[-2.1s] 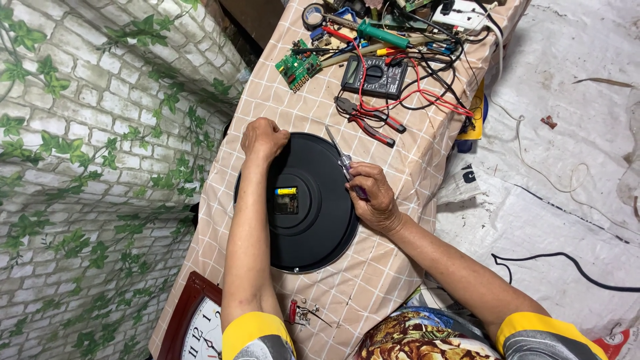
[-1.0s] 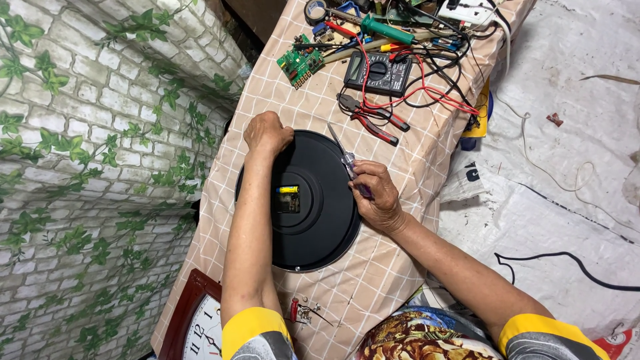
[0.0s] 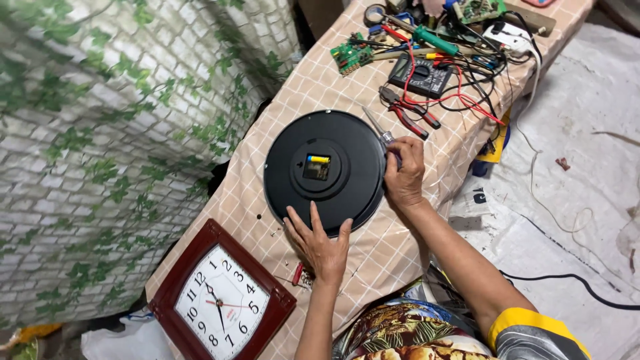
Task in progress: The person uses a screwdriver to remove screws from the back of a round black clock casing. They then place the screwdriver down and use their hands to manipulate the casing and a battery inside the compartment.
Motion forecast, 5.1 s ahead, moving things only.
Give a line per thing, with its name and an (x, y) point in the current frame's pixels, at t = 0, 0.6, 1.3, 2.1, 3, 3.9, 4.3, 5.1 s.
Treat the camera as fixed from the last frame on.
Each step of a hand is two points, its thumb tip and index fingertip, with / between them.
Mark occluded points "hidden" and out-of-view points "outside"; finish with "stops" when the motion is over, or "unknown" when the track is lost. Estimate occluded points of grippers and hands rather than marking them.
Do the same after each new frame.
purple-handled screwdriver: (385, 137) (402, 158) stops
left hand: (348, 219)/(311, 203) (320, 223)/(287, 214) (288, 198)/(265, 189) (284, 194)/(264, 180) stops
right hand: (391, 152)/(390, 149) (365, 181)/(370, 161) (371, 145)/(374, 142) (364, 131)/(360, 127) (368, 131)/(362, 129) (371, 139)/(365, 134) stops

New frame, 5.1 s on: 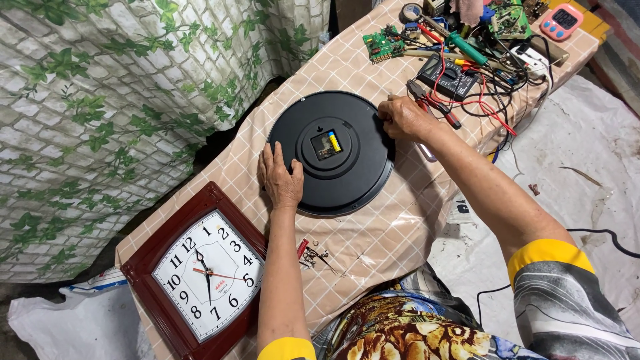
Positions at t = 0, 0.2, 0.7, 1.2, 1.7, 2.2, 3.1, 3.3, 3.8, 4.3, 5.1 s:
left hand: (293, 161)/(277, 142) (293, 161)/(277, 142) (293, 161)/(277, 142) (293, 160)/(277, 142) (293, 160)/(277, 141) (293, 160)/(278, 140) (293, 152)/(282, 130) (357, 143)/(357, 121) (392, 138)/(389, 135) stops
right hand: (385, 125)/(380, 120) (388, 125)/(383, 119) (385, 125)/(380, 121) (385, 125)/(381, 120) (389, 125)/(384, 119) (390, 127)/(385, 120) (402, 161)/(402, 150) (399, 170)/(399, 161) (401, 170)/(403, 158) (400, 167)/(403, 156) (400, 165)/(403, 155)

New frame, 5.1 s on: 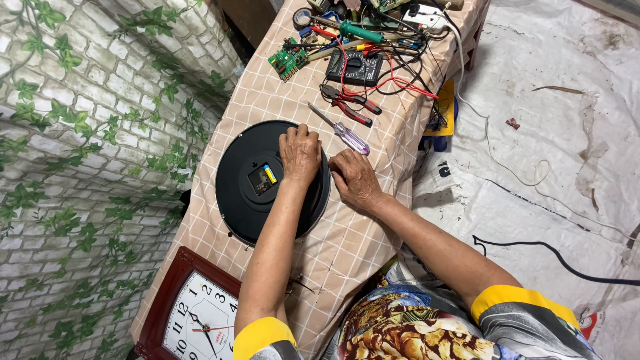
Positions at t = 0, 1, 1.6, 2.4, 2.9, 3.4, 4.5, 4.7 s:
left hand: (321, 144)/(314, 144) (319, 142)/(312, 136) (319, 139)/(310, 140) (228, 225)/(221, 230) (228, 231)/(227, 230) (224, 215)/(224, 210) (235, 214)/(232, 206) (232, 216)/(230, 208)
right hand: (331, 172)/(329, 163) (331, 172)/(328, 162) (331, 171)/(328, 163) (330, 172)/(326, 163) (331, 172)/(327, 163) (331, 172)/(327, 164) (354, 154)/(353, 136) (353, 151)/(354, 132)

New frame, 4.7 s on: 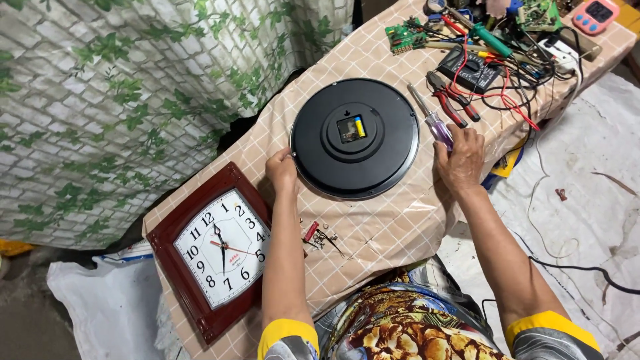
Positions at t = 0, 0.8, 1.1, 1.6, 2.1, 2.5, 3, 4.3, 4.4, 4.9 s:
purple-handled screwdriver: (432, 118) (440, 96) (420, 90) (389, 72) (358, 71) (355, 71) (353, 71) (349, 68) (347, 66) (338, 53)
left hand: (290, 156)/(290, 148) (318, 159)/(297, 143) (320, 163)/(295, 141) (332, 117)/(321, 98) (333, 106)/(327, 96) (332, 108)/(326, 96) (332, 109)/(326, 96) (334, 88)/(333, 62) (345, 82)/(342, 51) (339, 64)/(339, 60)
right hand: (436, 144)/(449, 126) (452, 102)/(461, 90) (440, 87)/(449, 72) (397, 65)/(405, 48) (360, 58)/(364, 45) (355, 58)/(358, 46) (352, 59)/(354, 45) (343, 62)/(344, 47) (342, 60)/(342, 45) (329, 45)/(327, 36)

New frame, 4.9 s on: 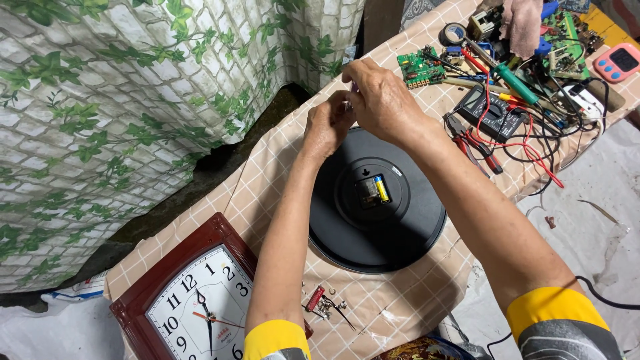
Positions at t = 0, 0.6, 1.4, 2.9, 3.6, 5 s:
left hand: (356, 111)/(355, 106) (363, 107)/(363, 95) (357, 113)/(354, 104) (355, 107)/(338, 104) (354, 114)/(348, 96) (351, 117)/(344, 100)
right hand: (349, 93)/(347, 82) (359, 91)/(360, 83) (353, 92)/(355, 85) (346, 92)/(344, 72) (348, 114)/(332, 74) (345, 106)/(333, 88)

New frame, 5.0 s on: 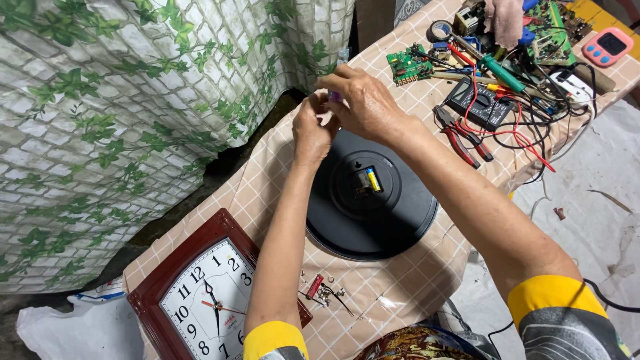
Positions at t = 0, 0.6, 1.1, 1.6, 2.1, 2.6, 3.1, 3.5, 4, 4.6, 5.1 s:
purple-handled screwdriver: (333, 101) (331, 101) (335, 94) (335, 93) (332, 93) (334, 99) (340, 94) (334, 94) (335, 96) (347, 88) (414, 139)
left hand: (339, 113)/(332, 98) (342, 105)/(333, 111) (344, 105)/(335, 100) (341, 102)/(330, 107) (338, 105)/(326, 107) (345, 107)/(340, 93) (345, 101)/(337, 104) (344, 103)/(330, 107) (346, 107)/(332, 104) (352, 107)/(339, 91) (337, 127)/(344, 126)
right hand: (330, 102)/(318, 86) (339, 96)/(313, 83) (334, 100)/(322, 69) (334, 103)/(328, 72) (333, 96)/(323, 79) (349, 92)/(321, 89) (341, 93)/(321, 74) (334, 94)/(323, 59) (334, 91)/(326, 81) (351, 81)/(339, 65) (445, 141)/(457, 137)

